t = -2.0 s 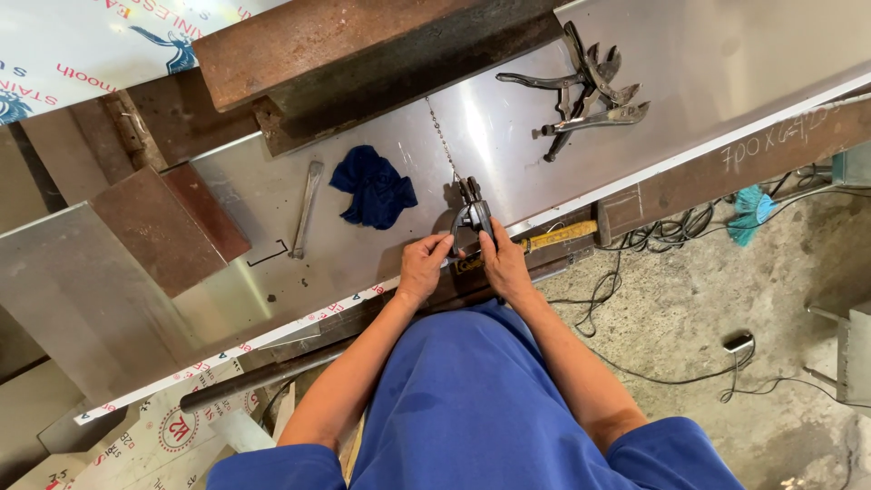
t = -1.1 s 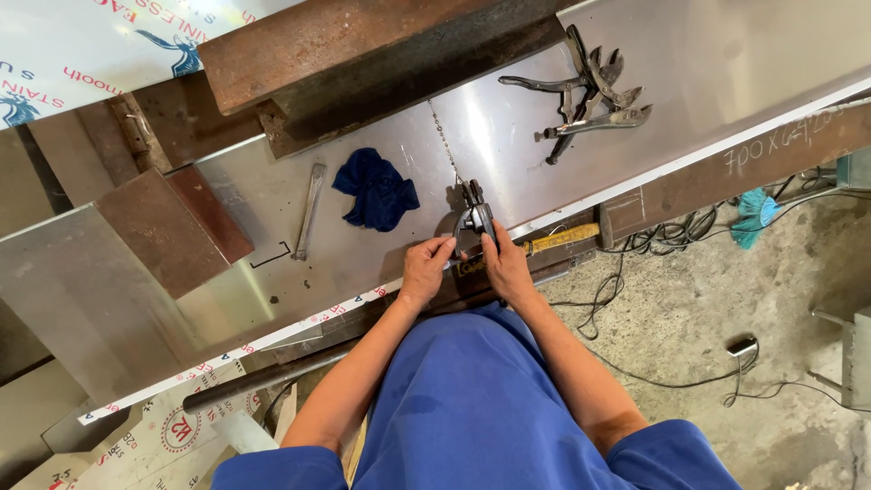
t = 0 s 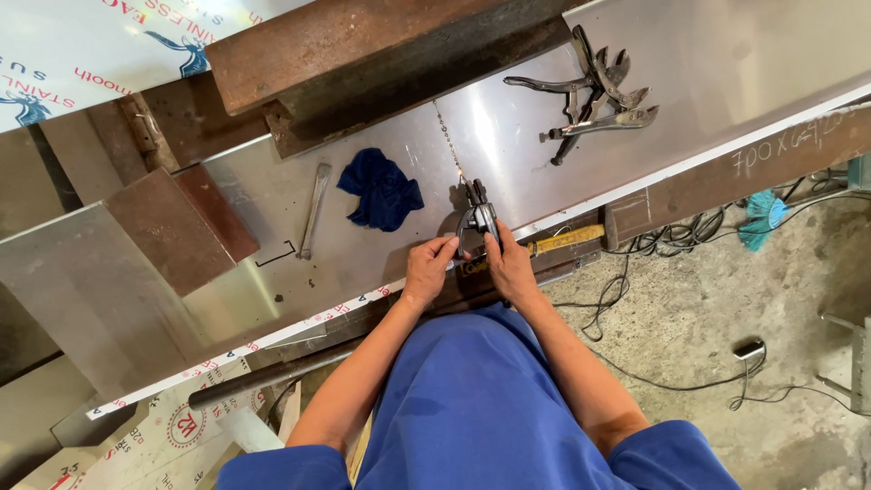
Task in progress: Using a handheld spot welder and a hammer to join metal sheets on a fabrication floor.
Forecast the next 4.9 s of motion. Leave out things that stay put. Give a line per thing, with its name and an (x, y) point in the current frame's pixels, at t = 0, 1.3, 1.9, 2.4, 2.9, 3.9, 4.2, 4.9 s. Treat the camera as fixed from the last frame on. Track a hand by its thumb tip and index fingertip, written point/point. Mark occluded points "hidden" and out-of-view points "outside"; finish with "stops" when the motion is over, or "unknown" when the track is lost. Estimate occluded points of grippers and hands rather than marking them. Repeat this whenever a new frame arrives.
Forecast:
black welding electrode holder: (483, 214) (532, 228) (508, 256) (497, 257) (497, 256) (542, 245) (542, 253) (513, 267)
dark blue cloth: (380, 191) (405, 178) (450, 166) (450, 166) (450, 166) (473, 182) (481, 200) (461, 175)
left hand: (455, 240)/(465, 245) (432, 206)/(428, 179) (476, 257)/(468, 251) (473, 270)/(470, 263) (473, 269)/(470, 263) (465, 193)/(478, 170) (461, 205)/(484, 190) (462, 190)/(469, 165)
right hand: (487, 237)/(494, 221) (533, 247)/(533, 227) (515, 285)/(525, 252) (502, 284)/(513, 253) (501, 285)/(515, 254) (536, 274)/(554, 251) (538, 282)/(553, 258) (518, 293)/(528, 261)

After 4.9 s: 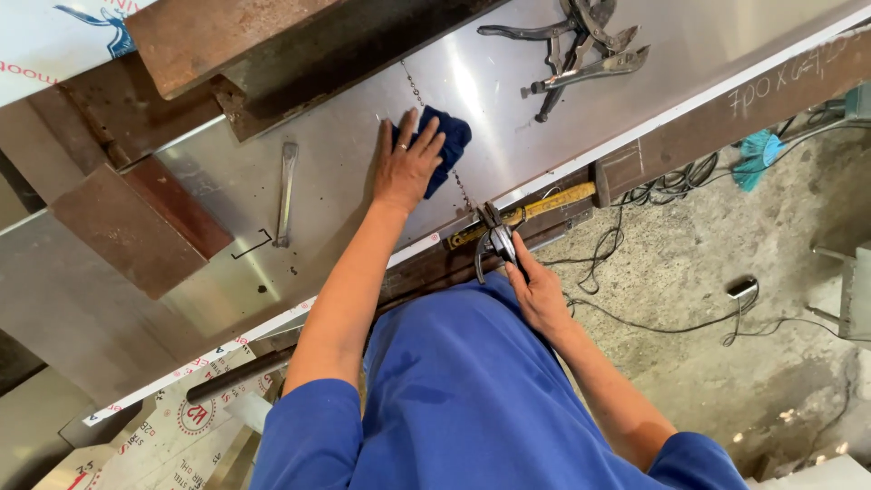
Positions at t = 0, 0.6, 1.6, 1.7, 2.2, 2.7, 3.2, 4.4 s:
black welding electrode holder: (501, 240) (500, 239) (518, 207) (521, 201) (519, 192) (517, 191) (526, 193) (500, 107)
dark blue cloth: (438, 146) (437, 139) (436, 127) (432, 147) stops
rusty steel I-beam piece: (313, 44) (313, 44) (313, 44) (313, 44) (362, 3) (364, 1) outside (357, 13)
left hand: (441, 162)/(446, 134) (443, 159)/(439, 129) (440, 155)/(432, 121) (425, 122)/(412, 92) (331, 28)/outside (338, 36)/outside (316, 21)/outside (427, 105)/(405, 68)
right hand: (508, 267)/(517, 232) (507, 268)/(516, 232) (520, 242)/(534, 204) (522, 237)/(537, 199) (519, 226)/(534, 188) (518, 225)/(533, 186) (526, 227)/(541, 189) (502, 143)/(518, 96)

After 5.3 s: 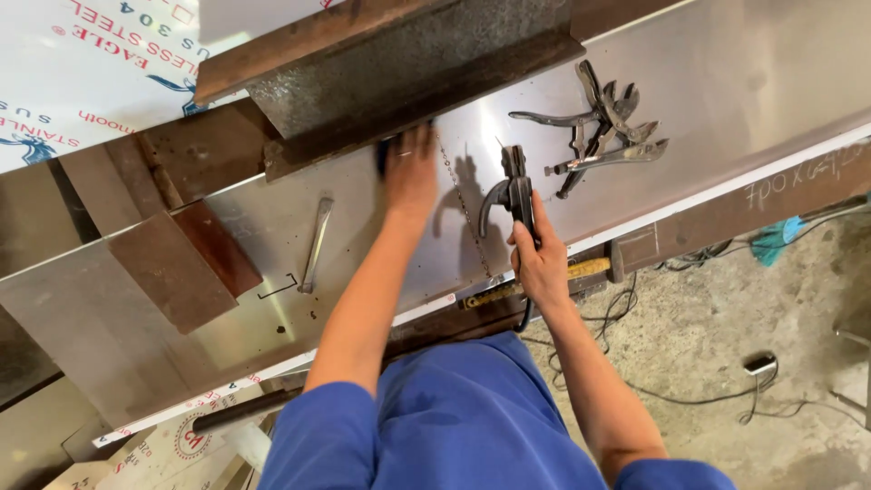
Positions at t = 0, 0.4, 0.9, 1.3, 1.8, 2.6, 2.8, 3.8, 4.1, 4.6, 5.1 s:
black welding electrode holder: (519, 193) (469, 192) (445, 180) (445, 176) (445, 175) (449, 174) (448, 174) (448, 182) stops
dark blue cloth: (389, 152) (355, 201) stops
left hand: (422, 158)/(429, 124) (428, 212)/(427, 203) (433, 199)/(438, 195) (434, 194)/(436, 192) (433, 195)/(437, 192) (434, 196)/(436, 193) (433, 196)/(436, 193) (433, 201)/(436, 202) stops
right hand: (517, 227)/(534, 190) (484, 231)/(489, 186) (463, 217)/(463, 182) (465, 212)/(462, 177) (465, 211)/(463, 177) (465, 213)/(468, 175) (464, 213)/(467, 174) (461, 219)/(464, 183) stops

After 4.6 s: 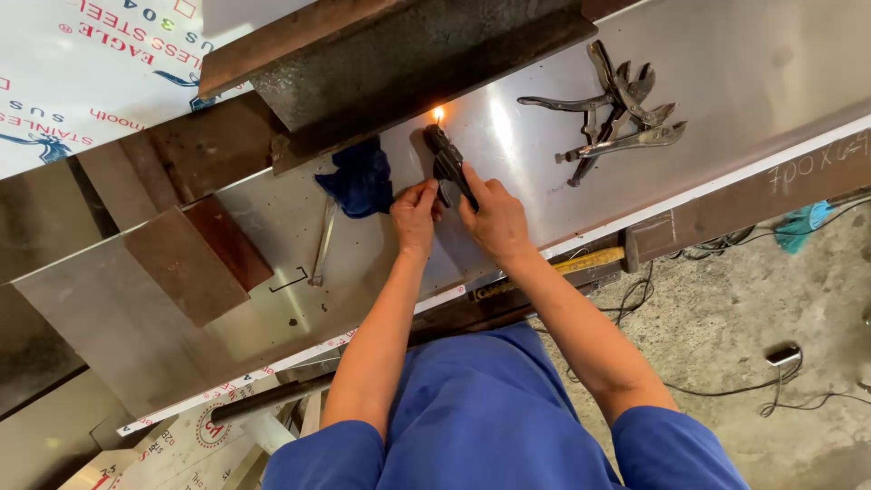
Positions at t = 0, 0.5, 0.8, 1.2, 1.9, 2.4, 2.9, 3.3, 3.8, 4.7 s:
black welding electrode holder: (449, 162) (448, 164) (448, 163) (449, 164) (451, 167) (455, 172) (454, 172) (456, 174) stops
left hand: (433, 182)/(438, 182) (434, 184)/(438, 184) (434, 184)/(439, 186) (432, 183)/(438, 185) (435, 187)/(440, 189) (436, 189)/(441, 197) (436, 189)/(441, 199) (437, 189)/(442, 199) (435, 189)/(441, 197) (437, 193)/(441, 206)
right hand: (463, 201)/(466, 163) (462, 202)/(466, 164) (463, 201)/(466, 164) (463, 201)/(467, 164) (463, 205)/(467, 168) (467, 211)/(471, 175) stops

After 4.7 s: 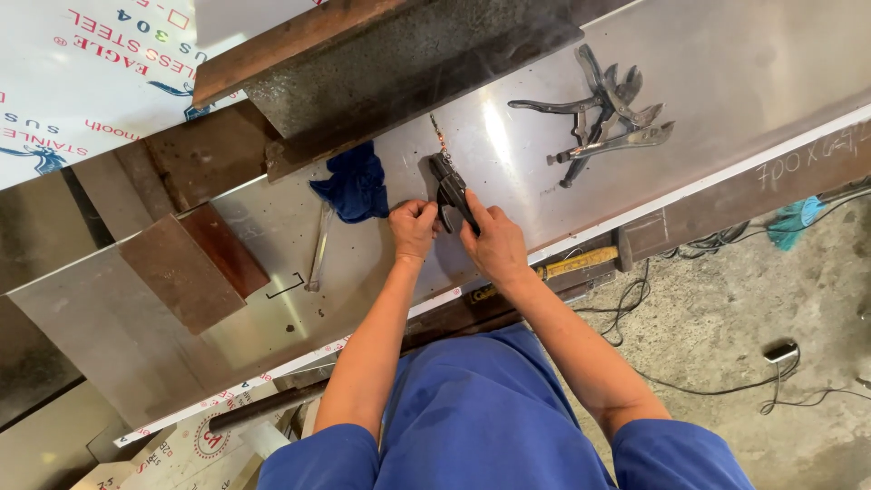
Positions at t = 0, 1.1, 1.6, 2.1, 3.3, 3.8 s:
black welding electrode holder: (453, 189) (598, 233) (638, 243) (630, 314) (648, 244) (659, 248)
dark blue cloth: (351, 185) (437, 147) (422, 163) (411, 161) (433, 145) (434, 150)
left hand: (433, 203)/(437, 215) (444, 162)/(439, 132) (418, 194)/(431, 160) (413, 182)/(417, 157) (438, 172)/(443, 139) (439, 171)/(444, 138)
right hand: (465, 225)/(469, 189) (576, 261)/(601, 238) (602, 264)/(630, 244) (601, 326)/(619, 307) (629, 259)/(647, 238) (581, 251)/(607, 244)

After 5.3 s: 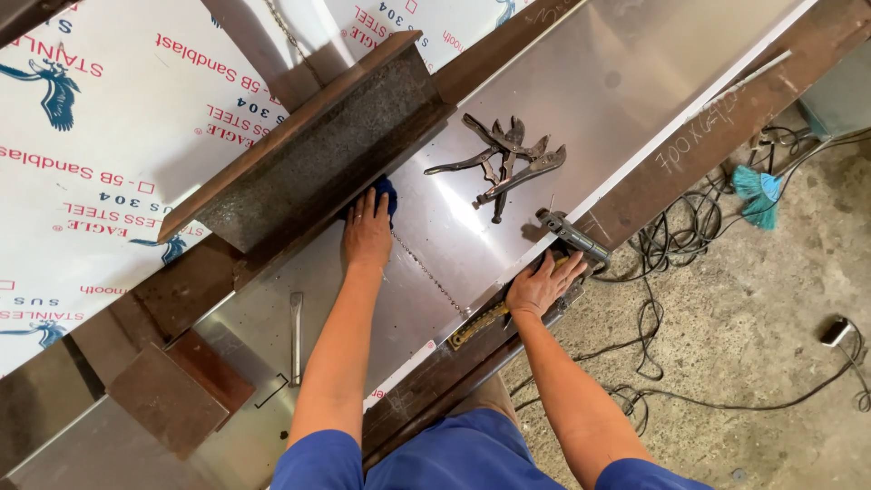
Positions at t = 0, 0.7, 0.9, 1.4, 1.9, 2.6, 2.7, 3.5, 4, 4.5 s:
dark blue cloth: (377, 199) (375, 214) (368, 206) (371, 206) (369, 206) (412, 223) (447, 264) (365, 251) (361, 263) (356, 266)
yellow-handled hammer: (495, 313) (495, 313) (495, 313) (495, 313) (495, 313) (495, 313) (495, 313) (504, 282) (507, 328) (409, 296)
left hand: (387, 221)/(384, 195) (391, 229)/(385, 210) (390, 225)/(388, 203) (396, 226)/(393, 204) (387, 217)/(382, 198) (418, 238)/(426, 219) (448, 289)/(462, 273) (383, 265)/(379, 249) (380, 276)/(374, 260) (376, 278)/(372, 261)
right hand: (534, 266)/(547, 249) (533, 261)/(548, 249) (534, 266)/(547, 251) (541, 263)/(554, 249) (546, 264)/(557, 250) (547, 264)/(560, 249) (552, 260)/(562, 246) (521, 270)/(559, 259) (546, 316)/(552, 316) (489, 312)/(489, 281)

